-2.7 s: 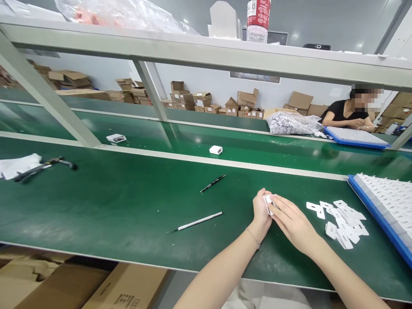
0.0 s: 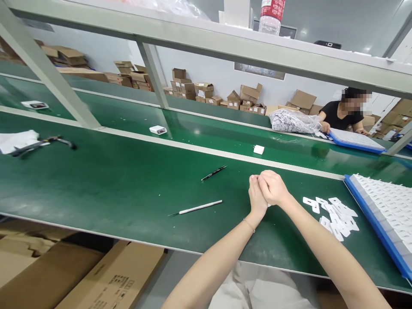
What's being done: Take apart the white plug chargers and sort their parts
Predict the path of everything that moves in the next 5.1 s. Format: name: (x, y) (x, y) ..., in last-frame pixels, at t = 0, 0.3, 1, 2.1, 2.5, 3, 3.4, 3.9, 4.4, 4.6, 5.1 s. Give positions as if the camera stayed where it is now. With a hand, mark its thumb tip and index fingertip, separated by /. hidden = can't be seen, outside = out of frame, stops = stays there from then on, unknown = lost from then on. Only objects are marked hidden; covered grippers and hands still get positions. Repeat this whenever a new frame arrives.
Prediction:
white plug charger: hidden (268, 194) (270, 202) outside hidden hidden hidden hidden hidden hidden hidden
white plug charger: (259, 149) (259, 149) (259, 149) (259, 149) (259, 149) (259, 149) (321, 156) (311, 197) (285, 198) stops
white slotted charger cover: hidden hidden hidden hidden hidden hidden hidden hidden (309, 198) (305, 193) (295, 191)
right hand: (259, 178)/(258, 190) (265, 171)/(259, 182) (272, 209)/(267, 194) outside (408, 187)/(409, 188) (312, 158)/(309, 154) (308, 165)/(304, 155) (307, 203)/(294, 180) (307, 198)/(303, 199) (308, 193)/(301, 194) (292, 189)/(284, 188)

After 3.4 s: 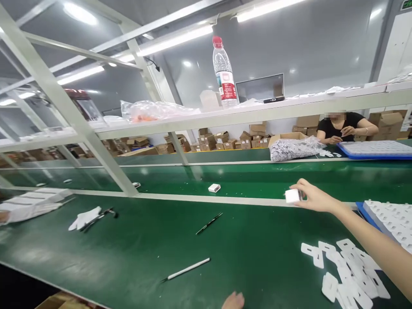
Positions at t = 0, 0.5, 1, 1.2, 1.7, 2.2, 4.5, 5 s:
white plug charger: (293, 196) (286, 236) (281, 245) (283, 244) (286, 245) (284, 243) (275, 236) (272, 230)
white slotted charger cover: hidden hidden (306, 246) (298, 239) (260, 249) (253, 249) (245, 308) (254, 308)
right hand: (296, 202)/(291, 189) (276, 264)/(256, 235) (305, 245)/(304, 245) (304, 238)/(299, 238) (260, 245)/(256, 243) (257, 246)/(257, 244) (241, 232)/(240, 236) outside

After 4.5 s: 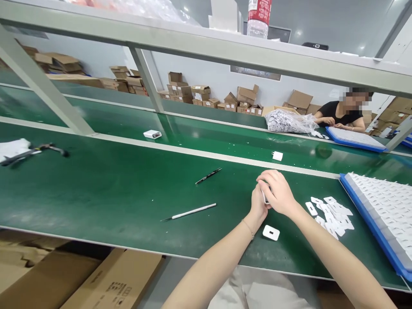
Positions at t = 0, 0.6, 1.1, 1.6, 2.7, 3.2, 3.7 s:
white plug charger: (265, 196) (261, 191) (259, 189) (260, 190) (257, 187) (260, 193) (265, 192)
white plug charger: (277, 155) (277, 155) (277, 155) (280, 167) (279, 180) stops
white slotted charger cover: (271, 233) (269, 235) hidden hidden (257, 187) (261, 188) (264, 190)
left hand: (263, 180)/(266, 187) (255, 178)/(260, 184) (254, 175)/(258, 183) (256, 176)/(259, 184) (246, 178)/(255, 182) unknown
right hand: (266, 180)/(260, 184) (274, 237)/(272, 241) (294, 152)/(296, 156) (284, 176)/(280, 169) (263, 169)/(259, 177) (256, 180)/(252, 175) (263, 171)/(254, 178)

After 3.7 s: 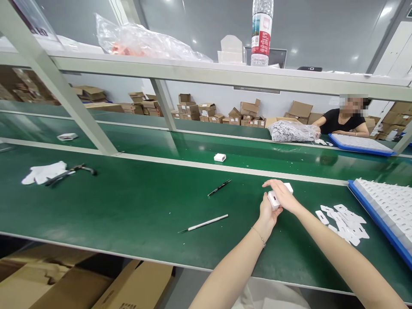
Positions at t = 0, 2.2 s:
white plug charger: (274, 200) (279, 214)
right hand: (271, 180)/(263, 187) (258, 192)/(266, 203)

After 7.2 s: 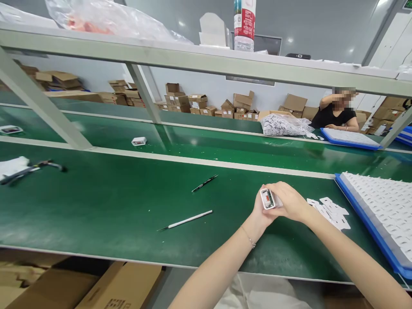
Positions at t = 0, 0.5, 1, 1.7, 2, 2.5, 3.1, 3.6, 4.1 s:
white plug charger: (268, 199) (266, 199) (263, 199) (259, 207) (260, 209) (260, 207) stops
white plug charger: (277, 200) (275, 200) (272, 196) (268, 203) (267, 201) (269, 202) (270, 203) (270, 204) hidden
white slotted charger cover: hidden hidden (306, 209) (267, 200) (265, 198) (269, 201) hidden hidden hidden
left hand: (266, 183)/(274, 189) (266, 184)/(272, 189) (263, 187)/(272, 190) (257, 194)/(268, 197) (258, 194)/(268, 197) (259, 193)/(267, 196) (257, 195)/(264, 196) stops
right hand: (264, 211)/(262, 192) (270, 202)/(265, 186) (310, 214)/(303, 207) (276, 212)/(263, 204) (271, 215)/(262, 203) (271, 192)/(265, 186) (257, 186)/(260, 202) (259, 175)/(257, 193) (254, 185)/(258, 201)

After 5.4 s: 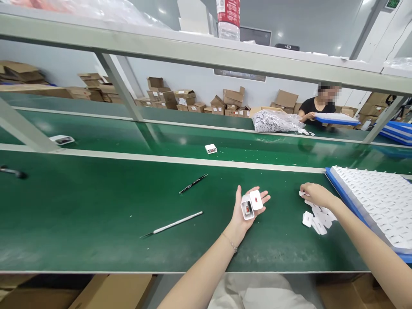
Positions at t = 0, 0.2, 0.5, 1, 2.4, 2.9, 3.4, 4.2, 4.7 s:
white plug charger: (247, 209) (247, 206) (248, 204) (249, 205) hidden (248, 201) (248, 204) (262, 222) (275, 247)
white plug charger: (256, 201) (255, 197) (254, 194) (252, 191) hidden hidden (257, 201) (278, 228) (298, 262)
white slotted charger cover: (256, 200) (254, 196) (254, 194) hidden hidden hidden (257, 200) (278, 229) (298, 265)
white slotted charger cover: (303, 194) (292, 195) (268, 196) (248, 205) hidden (250, 201) (248, 204) hidden hidden
left hand: (242, 185)/(258, 187) (238, 187)/(256, 188) (238, 188)/(254, 189) (239, 188)/(251, 191) (229, 190)/(247, 191) (243, 182)/(252, 181) (243, 189)/(255, 192) (274, 221)/(274, 196) (291, 254)/(283, 209)
right hand: (304, 196)/(302, 196) (303, 190)/(300, 192) (266, 191)/(264, 191) (248, 202)/(244, 204) (221, 206)/(238, 201) (243, 176)/(234, 183) (250, 212)/(241, 197) (268, 227)/(261, 208) (281, 253)/(291, 254)

